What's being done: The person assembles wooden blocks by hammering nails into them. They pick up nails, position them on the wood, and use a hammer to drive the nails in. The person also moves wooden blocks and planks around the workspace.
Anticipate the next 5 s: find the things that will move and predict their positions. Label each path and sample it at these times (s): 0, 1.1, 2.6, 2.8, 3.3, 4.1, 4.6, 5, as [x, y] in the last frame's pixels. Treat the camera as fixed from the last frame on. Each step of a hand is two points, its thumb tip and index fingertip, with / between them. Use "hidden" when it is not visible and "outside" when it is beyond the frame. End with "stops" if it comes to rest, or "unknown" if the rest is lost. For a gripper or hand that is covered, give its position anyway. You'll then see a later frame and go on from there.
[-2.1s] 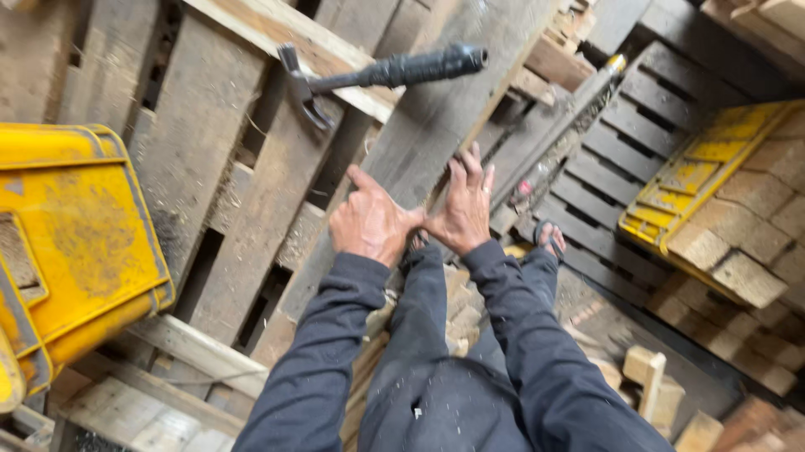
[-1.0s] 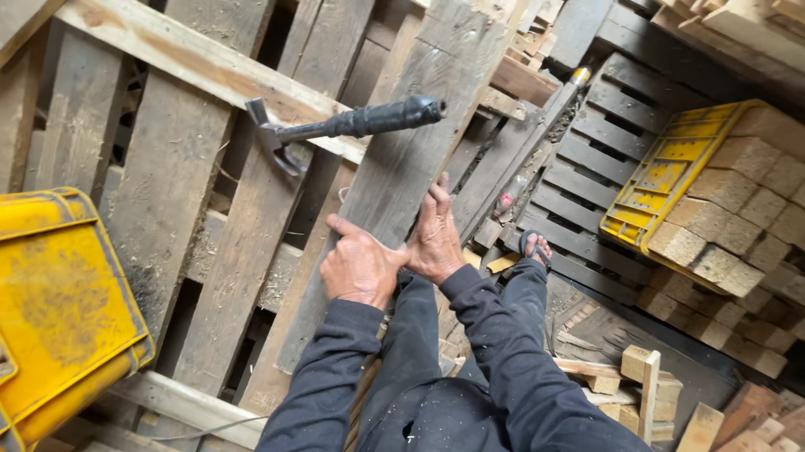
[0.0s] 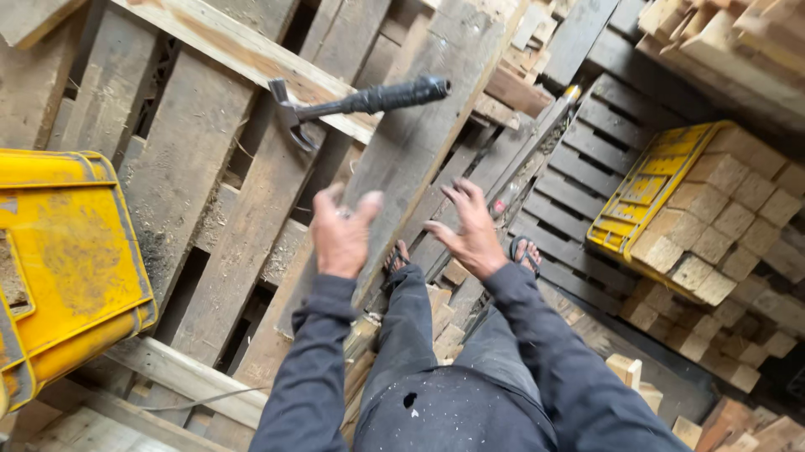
claw hammer with black grip: [352, 103] [336, 85] [524, 219] [490, 207] [473, 210] [668, 250] [765, 315] outside
handful of nails: hidden hidden [389, 253] [397, 229] [385, 174] [359, 163] [354, 158] [357, 165]
left hand: [368, 202]/[338, 192] [369, 174]/[362, 175] [366, 225]/[374, 227] [381, 198]/[384, 201] [406, 165]/[398, 157] [363, 153]/[368, 154] [352, 152]/[362, 156] [354, 152]/[357, 154]
right hand: [424, 224]/[444, 179] [362, 119]/[363, 98] [533, 284]/[534, 283] [503, 264]/[499, 259] [481, 249]/[486, 257] [519, 294]/[503, 275] [568, 301]/[527, 262] [761, 221]/[646, 201]

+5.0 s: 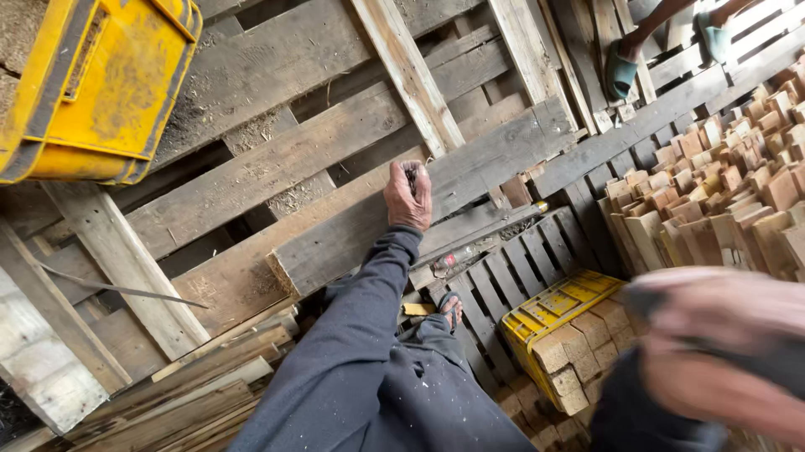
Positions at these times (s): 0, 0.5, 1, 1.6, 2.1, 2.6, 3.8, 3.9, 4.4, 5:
claw hammer with black grip: [742, 352] [723, 303] [506, 241] [472, 255] [469, 239] [472, 238] [512, 209] [580, 222] [452, 235] [402, 247]
grey wooden plank with blocks: [438, 188] [438, 188] [438, 188] [438, 188] [438, 188] [438, 188] [438, 188] [438, 188] [438, 188] [452, 179]
handful of nails: [413, 178] [413, 172] [404, 164] [411, 191] [417, 191] [383, 176] [361, 186] [354, 181] hidden hidden
left hand: [419, 168]/[416, 170] [415, 168]/[417, 158] [418, 159]/[415, 156] [428, 189]/[423, 182] [429, 191]/[429, 183] [384, 169]/[387, 170] [364, 180]/[364, 169] [355, 177]/[356, 169] [273, 273]/[256, 253] [331, 284]/[290, 224]
right hand: [683, 341]/[626, 305] [668, 325]/[628, 292] [492, 298]/[492, 298] [464, 300]/[462, 311] [470, 285]/[473, 296] [479, 272]/[481, 280] [502, 282]/[501, 287] [521, 304]/[512, 289] [462, 294]/[466, 300] [412, 296]/[417, 306]

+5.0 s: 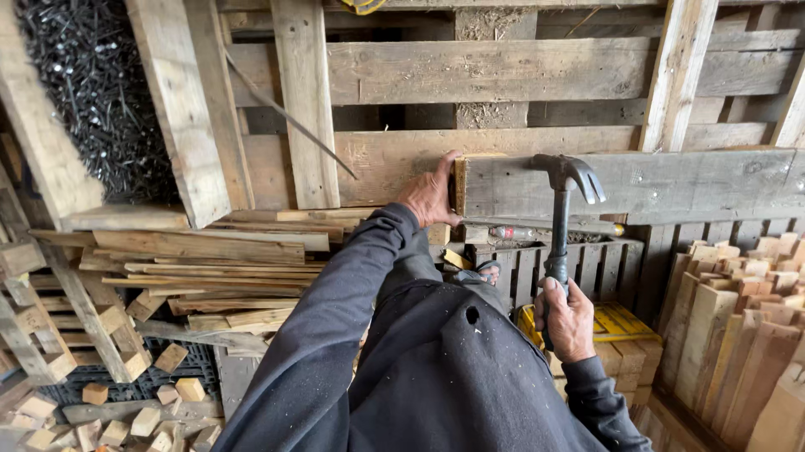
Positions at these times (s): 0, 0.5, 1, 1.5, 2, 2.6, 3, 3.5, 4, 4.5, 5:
claw hammer with black grip: [560, 229] [562, 224] [580, 139] [587, 130] [587, 130] [587, 130] [587, 130] [581, 121] [620, 179] [537, 264] [542, 265]
grey wooden plank with blocks: [629, 186] [637, 183] [645, 192] [635, 186] [620, 186] [625, 186] [641, 184] stops
handful of nails: hidden hidden [448, 183] [450, 174] [450, 178] [425, 189] [409, 196] [446, 195] [453, 218] [485, 183] [492, 199]
left hand: [461, 224]/[457, 147] [468, 222]/[454, 142] [475, 182]/[460, 183] [471, 176]/[460, 181] [470, 178]/[460, 174] [471, 182]/[452, 166] [407, 169]/[424, 174] [452, 168]/[459, 169] [457, 192]/[462, 197] [506, 186]/[502, 180] [509, 198]/[509, 191]
right hand: [550, 279]/[542, 289] [553, 270]/[550, 284] [581, 199]/[602, 178] [504, 257]/[516, 228] [466, 213]/[485, 179] [472, 212]/[483, 189] [512, 278]/[511, 253] [570, 187]/[607, 168] [585, 259]/[584, 247] [516, 307]/[517, 313] [526, 306]/[526, 315]

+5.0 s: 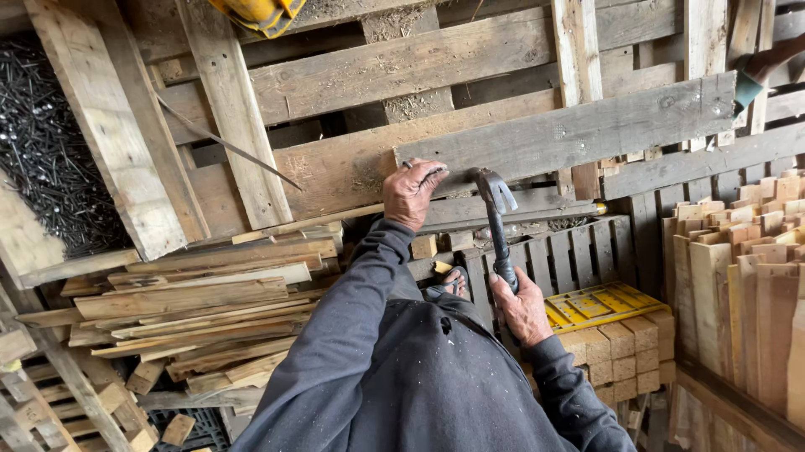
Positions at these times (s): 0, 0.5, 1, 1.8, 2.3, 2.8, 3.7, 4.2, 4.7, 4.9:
claw hammer with black grip: [498, 232] [491, 225] [489, 230] [493, 224] [763, 348] [763, 256] [502, 191] [497, 195] [492, 212] [498, 216]
handful of nails: [430, 176] [431, 174] [412, 158] hidden hidden hidden hidden hidden [387, 166] [392, 156]
left hand: [446, 172]/[444, 165] [450, 170]/[446, 161] [425, 146]/[429, 150] [379, 132]/[387, 145] [374, 126]/[381, 133] [373, 129]/[376, 133] [365, 133]/[366, 138] [369, 128]/[378, 136] [388, 152]/[395, 147] [400, 144]/[406, 146]
right hand: [492, 276]/[496, 286] [494, 271]/[496, 285] [488, 265]/[488, 277] [489, 255]/[492, 270] [718, 378]/[633, 300] outside/[742, 280] [512, 248]/[517, 249] [507, 245]/[507, 259] [494, 259]/[497, 267] [493, 259]/[497, 266]

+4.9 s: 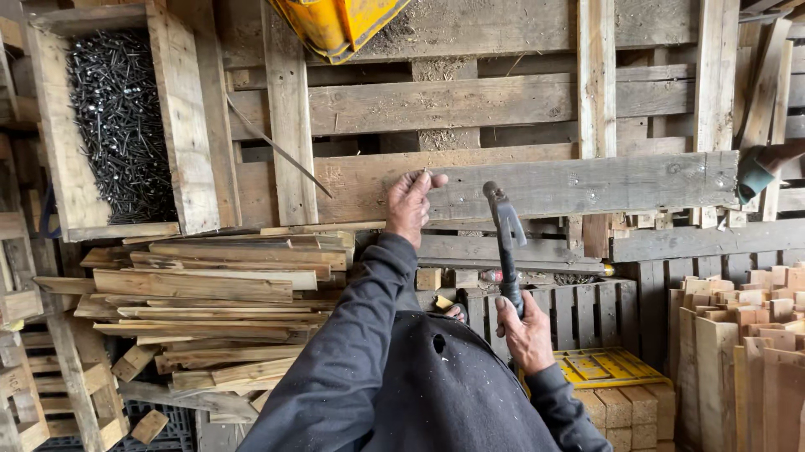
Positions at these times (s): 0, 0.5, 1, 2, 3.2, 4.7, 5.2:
claw hammer with black grip: [507, 254] [509, 258] [504, 232] [511, 226] [490, 217] [374, 78] [374, 78]
grey wooden plank with blocks: [576, 186] [576, 186] [576, 186] [576, 186] [576, 186] [554, 235] [536, 416]
handful of nails: [418, 183] [433, 183] [437, 182] hidden hidden hidden hidden
left hand: [427, 174]/[432, 177] [448, 173]/[445, 166] [451, 175]/[448, 166] [394, 164]/[394, 164] [399, 154]/[405, 161] [500, 228]/[475, 215] [498, 377]/[492, 356]
right hand: [497, 293]/[500, 301] [498, 287]/[499, 296] [500, 277]/[502, 282] [523, 251]/[535, 240] [486, 242]/[493, 251] [499, 294]/[498, 287] [504, 413]/[492, 388]

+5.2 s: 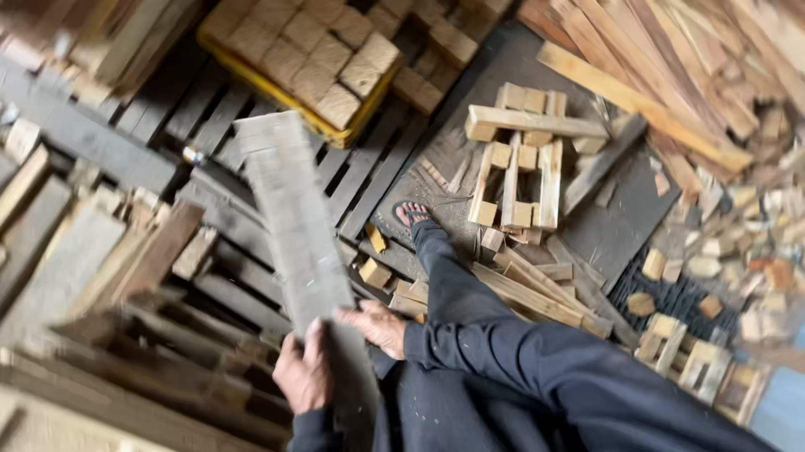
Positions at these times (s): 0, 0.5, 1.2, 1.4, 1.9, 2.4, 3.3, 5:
grey wooden plank with blocks: [308, 257] [522, 179] [547, 104] [547, 104] hidden hidden hidden hidden
left hand: [318, 326]/[311, 331] [459, 235]/[451, 223] [432, 236]/[419, 226] [384, 270]/[368, 263] [306, 425]/[294, 415] outside outside outside
right hand: [336, 311]/[332, 315] [536, 157]/[521, 168] [418, 195]/[413, 192] [361, 234]/[361, 241] [300, 420]/[303, 421] outside outside outside

